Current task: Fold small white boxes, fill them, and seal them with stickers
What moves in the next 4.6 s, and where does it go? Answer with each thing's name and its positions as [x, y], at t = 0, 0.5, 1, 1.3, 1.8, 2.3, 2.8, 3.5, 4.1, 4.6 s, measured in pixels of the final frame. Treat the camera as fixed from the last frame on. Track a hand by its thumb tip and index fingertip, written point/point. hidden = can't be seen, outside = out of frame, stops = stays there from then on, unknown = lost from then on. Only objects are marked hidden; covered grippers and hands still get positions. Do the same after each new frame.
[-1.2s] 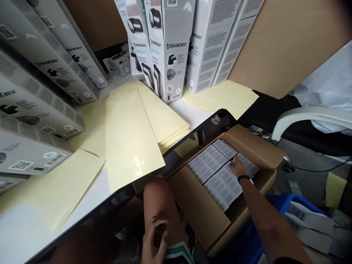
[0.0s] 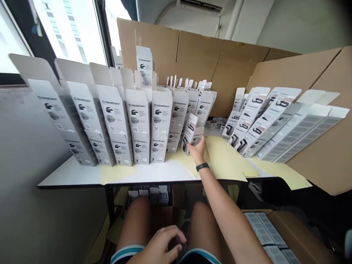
small white printed box: [193, 134] [192, 251] hidden hidden hidden hidden hidden hidden hidden hidden
left hand: [180, 249]/[185, 246] outside/[170, 225] unknown
right hand: [187, 143]/[201, 135] outside/[206, 240] unknown

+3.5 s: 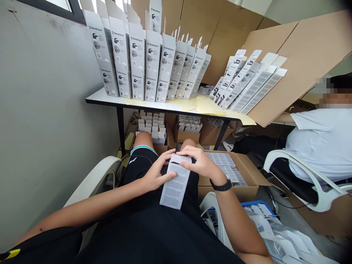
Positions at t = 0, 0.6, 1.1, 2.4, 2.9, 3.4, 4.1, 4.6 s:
small white printed box: [175, 183] [175, 185] [175, 185] [185, 112] [185, 100] stops
yellow sticker sheet: [208, 106] [208, 106] [208, 106] [208, 106] [208, 106] [205, 119] [186, 140] [175, 141]
left hand: [176, 175]/[177, 158] [174, 165]/[176, 161] [174, 165]/[176, 162] unknown
right hand: [179, 163]/[174, 155] [177, 167]/[175, 161] [179, 166]/[174, 162] [190, 108]/[189, 106] [204, 114]/[201, 107] [207, 127]/[200, 123] [194, 130]/[193, 139] [187, 122]/[182, 131]

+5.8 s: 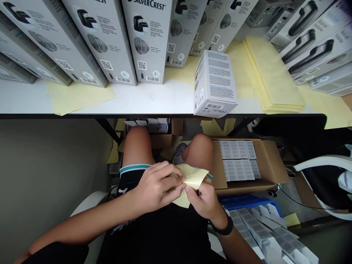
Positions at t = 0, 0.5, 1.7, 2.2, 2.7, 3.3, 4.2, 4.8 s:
yellow sticker sheet: [188, 183] [185, 183] [179, 189] [184, 186] [183, 184] [181, 185] [295, 84] [277, 85]
left hand: [183, 184]/[181, 185] [181, 181]/[180, 186] [182, 179]/[184, 174] [184, 184]/[185, 178] [180, 181]/[181, 178] [179, 175]/[179, 179] [164, 149]/[164, 158] [175, 167]/[172, 175]
right hand: [186, 185]/[186, 194] [184, 188]/[184, 197] [187, 183]/[185, 190] [184, 182]/[182, 189] [181, 182]/[182, 191] [181, 185]/[186, 194] outside [292, 81]/[280, 78]

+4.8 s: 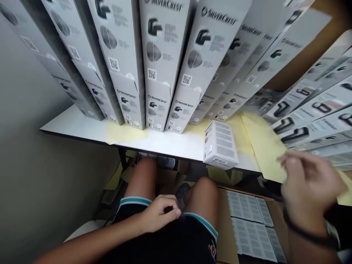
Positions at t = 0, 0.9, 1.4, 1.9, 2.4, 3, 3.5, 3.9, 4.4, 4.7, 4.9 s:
left hand: [181, 211]/[176, 220] [223, 178]/[229, 149] [223, 163]/[228, 150] [223, 163]/[222, 153] [223, 163]/[222, 153] [222, 163]/[221, 153] [221, 163]/[220, 153] [220, 164]/[221, 153] stops
right hand: [274, 156]/[266, 152] [251, 206]/[251, 209] [250, 173]/[251, 171] [234, 160]/[231, 160] [233, 160]/[233, 161] [229, 162]/[228, 163] [228, 159]/[226, 159] [223, 157]/[222, 157] [223, 157]/[223, 151] [226, 159]/[227, 149] [231, 159]/[230, 148]

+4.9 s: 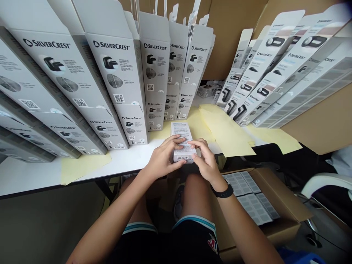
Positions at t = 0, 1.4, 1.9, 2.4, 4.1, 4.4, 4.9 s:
small white printed box: [183, 142] [182, 141] [187, 139] [233, 194] [276, 219] hidden hidden
yellow sticker sheet: [228, 132] [228, 132] [228, 132] [228, 132] [228, 132] [228, 132] [230, 141]
left hand: [186, 162]/[183, 150] [184, 161]/[181, 150] [185, 169]/[185, 134] [225, 251]/[207, 197] [205, 199]/[210, 196] [204, 200]/[210, 197] [202, 204]/[205, 202]
right hand: [190, 153]/[187, 143] [188, 153]/[193, 139] [179, 160]/[193, 136] [235, 233]/[259, 200] [266, 211]/[272, 207] [258, 183]/[264, 174] [247, 170]/[233, 160]

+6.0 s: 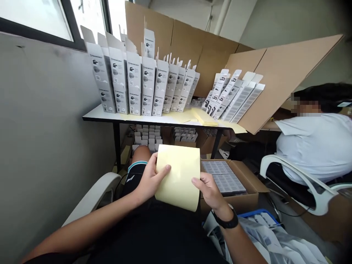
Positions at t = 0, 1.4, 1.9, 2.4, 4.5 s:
yellow sticker sheet: [178, 177] [178, 197] [176, 198] [180, 174] hidden
left hand: [170, 164]/[166, 155] [178, 187]/[177, 188] [177, 185]/[176, 189] [156, 149]/[154, 155] unknown
right hand: [190, 177]/[183, 182] [180, 190]/[183, 202] [180, 188]/[183, 200] [190, 157]/[187, 162] [159, 77]/[167, 70]

